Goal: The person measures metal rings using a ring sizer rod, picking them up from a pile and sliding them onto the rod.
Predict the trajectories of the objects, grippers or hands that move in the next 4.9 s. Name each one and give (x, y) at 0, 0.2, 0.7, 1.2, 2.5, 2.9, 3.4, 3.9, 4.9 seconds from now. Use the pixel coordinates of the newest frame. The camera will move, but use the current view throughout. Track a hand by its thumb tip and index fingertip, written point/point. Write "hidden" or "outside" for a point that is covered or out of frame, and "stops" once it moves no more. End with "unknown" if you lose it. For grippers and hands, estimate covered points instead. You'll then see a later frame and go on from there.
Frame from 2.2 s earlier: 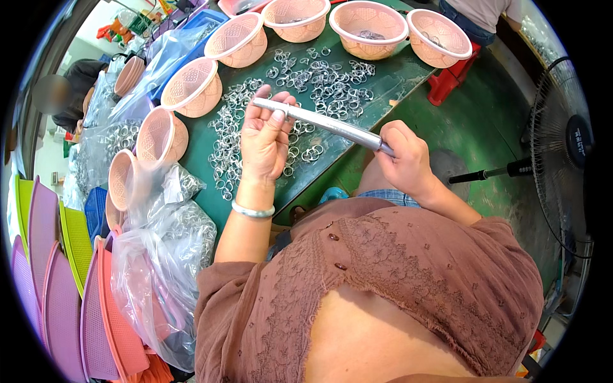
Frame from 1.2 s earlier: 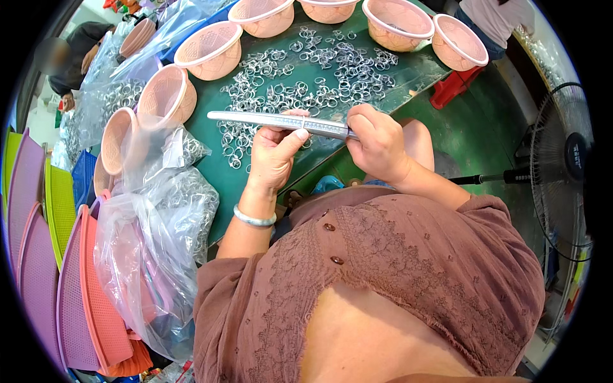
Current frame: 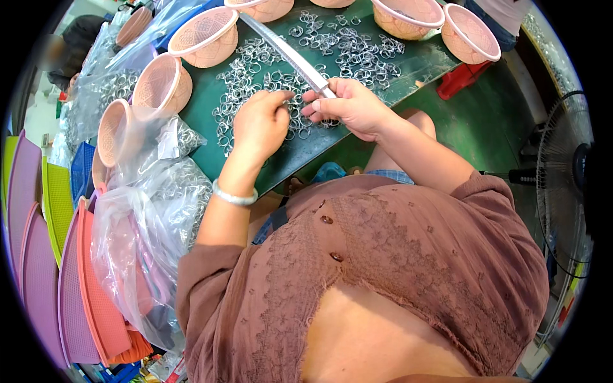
metal ring sizer rod: (290, 55) (301, 48) (323, 93) (290, 103) (328, 88) (341, 80) (394, 66) (453, 72) (433, 72)
silver metal ring: hidden (289, 92) (243, 69) (295, 103) (344, 88) (354, 82) (340, 10) outside hidden
left hand: (281, 108)/(287, 98) (284, 93)/(284, 88) (241, 75)/(245, 70) (295, 110)/(300, 92) (347, 100)/(351, 78) (357, 92)/(357, 71) (353, 19)/(352, 11) outside (352, 59)/(344, 56)
right hand: (314, 105)/(306, 98) (324, 101)/(321, 96) (374, 134)/(376, 127) (364, 123)/(368, 120) (394, 120)/(399, 113) (403, 116)/(412, 111) (428, 117)/(437, 112) (457, 127)/(462, 125) (440, 130)/(444, 128)

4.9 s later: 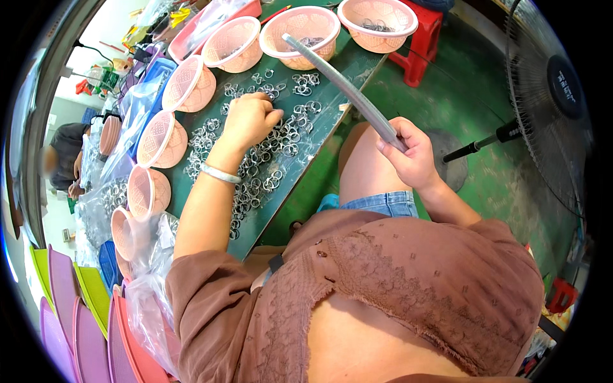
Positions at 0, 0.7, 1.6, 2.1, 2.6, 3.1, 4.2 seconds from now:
metal ring sizer rod: (349, 90) (343, 96) (329, 114) (319, 121) (299, 130) (304, 131) (308, 124)
silver metal ring: hidden (281, 87) (271, 87) (255, 101) (296, 128) (301, 130) (240, 106)
left hand: (279, 113)/(273, 112) (278, 89)/(279, 85) (274, 94)/(271, 80) (246, 103)/(258, 89) (299, 135)/(279, 97) (307, 139)/(282, 96) (265, 112)/(250, 91)
right hand: (379, 144)/(383, 140) (376, 142)/(378, 136) (372, 149)/(378, 146) (374, 147)/(375, 139) (362, 150)/(363, 143) (365, 150)/(366, 143) (370, 149)/(373, 142)

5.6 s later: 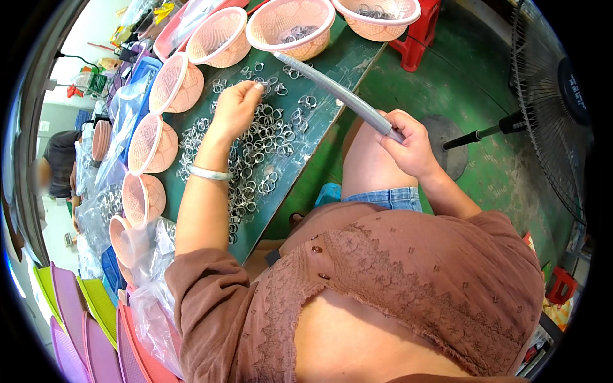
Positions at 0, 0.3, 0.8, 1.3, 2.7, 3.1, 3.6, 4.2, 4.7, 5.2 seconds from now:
metal ring sizer rod: (341, 93) (338, 95) (338, 96) (338, 99) (333, 104) (328, 105) (332, 98) (328, 103) (326, 103) (306, 136)
left hand: (263, 86)/(263, 92) (253, 97)/(251, 100) (259, 105)/(250, 93) (236, 80)/(240, 84) (253, 105)/(249, 105) (222, 90)/(229, 80) (223, 111)/(218, 98) (234, 112)/(226, 99) (236, 122)/(241, 103) (207, 202)/(201, 192)
right hand: (381, 136)/(381, 129) (377, 136)/(377, 128) (378, 138)/(378, 131) (377, 140)/(379, 135) (373, 142)/(377, 138) (369, 143)/(372, 138) (371, 139)/(375, 134) (369, 141)/(375, 137) (366, 141)/(371, 137) (359, 148)/(364, 141)

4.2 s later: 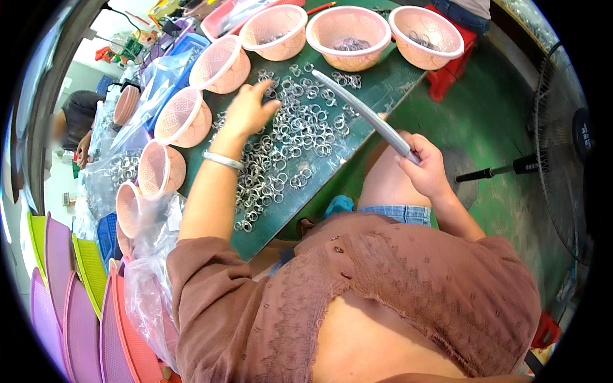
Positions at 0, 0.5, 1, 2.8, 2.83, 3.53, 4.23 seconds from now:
metal ring sizer rod: (369, 115) (366, 115) (342, 141) (295, 107) (295, 107) (320, 134) (271, 128)
left hand: (275, 105)/(269, 90) (277, 114)/(285, 97) (231, 185)/(225, 175) (240, 129)/(236, 126) (239, 127)/(232, 125) (261, 130)/(272, 127) (294, 147)/(298, 108)
right hand: (399, 157)/(405, 154) (396, 157)/(401, 154) (390, 162)/(396, 156) (352, 119)/(362, 114) (349, 119)/(358, 114) (374, 154)/(382, 151) (359, 142)/(364, 139)

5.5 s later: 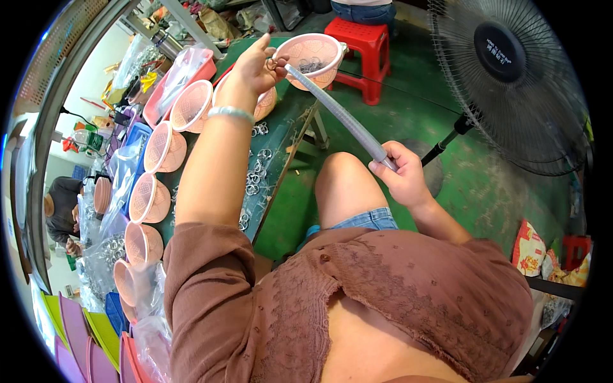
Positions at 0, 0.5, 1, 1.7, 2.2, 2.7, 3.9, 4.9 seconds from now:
metal ring sizer rod: (344, 117) (295, 147) (215, 185) (189, 210) (192, 212) (196, 207) (195, 207) (195, 201)
silver metal ring: (271, 64) (232, 129) (217, 184) (181, 214) (186, 215) (191, 210) (188, 210) (189, 204)
left hand: (266, 37)/(274, 52) (228, 124)/(234, 98) (208, 185)/(197, 152) (182, 222)/(180, 204) (189, 224)/(185, 206) (197, 217)/(192, 201) (192, 216)/(184, 200) (191, 212)/(188, 196)
right hand: (372, 166)/(376, 161) (341, 170)/(345, 163) (273, 186)/(272, 183) (245, 198)/(235, 195) (245, 198)/(238, 194) (250, 191)/(243, 189) (249, 190)/(242, 188) (250, 198)/(244, 194)

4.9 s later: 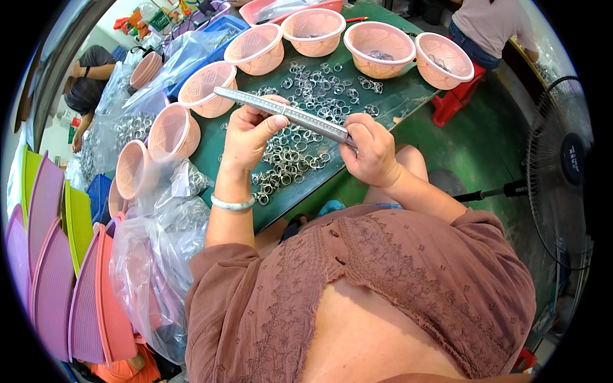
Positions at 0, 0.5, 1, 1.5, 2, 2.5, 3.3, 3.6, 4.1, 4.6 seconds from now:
metal ring sizer rod: (286, 112) (288, 107) (295, 104) (294, 102) (325, 114) (335, 107) (362, 108) (387, 102) (374, 105) (379, 110)
silver metal ring: (284, 111) (285, 105) (291, 101) (287, 97) (224, 85) (239, 91) (297, 80) hidden hidden hidden
left hand: (283, 121)/(285, 102) (285, 116)/(287, 94) (290, 113)/(292, 93) (284, 105)/(288, 89) (209, 91)/(233, 79) (216, 100)/(250, 87) (291, 74)/(302, 77) (291, 11)/(292, 20) (319, 85)/(322, 77) (313, 76)/(310, 78)
right hand: (347, 141)/(351, 133) (347, 138)/(348, 128) (346, 137)/(350, 129) (345, 138)/(349, 129) (366, 157)/(368, 146) (375, 156)/(374, 143) (392, 157)/(394, 147) (411, 154)/(412, 146) (400, 152)/(400, 145) (402, 155)/(403, 149)

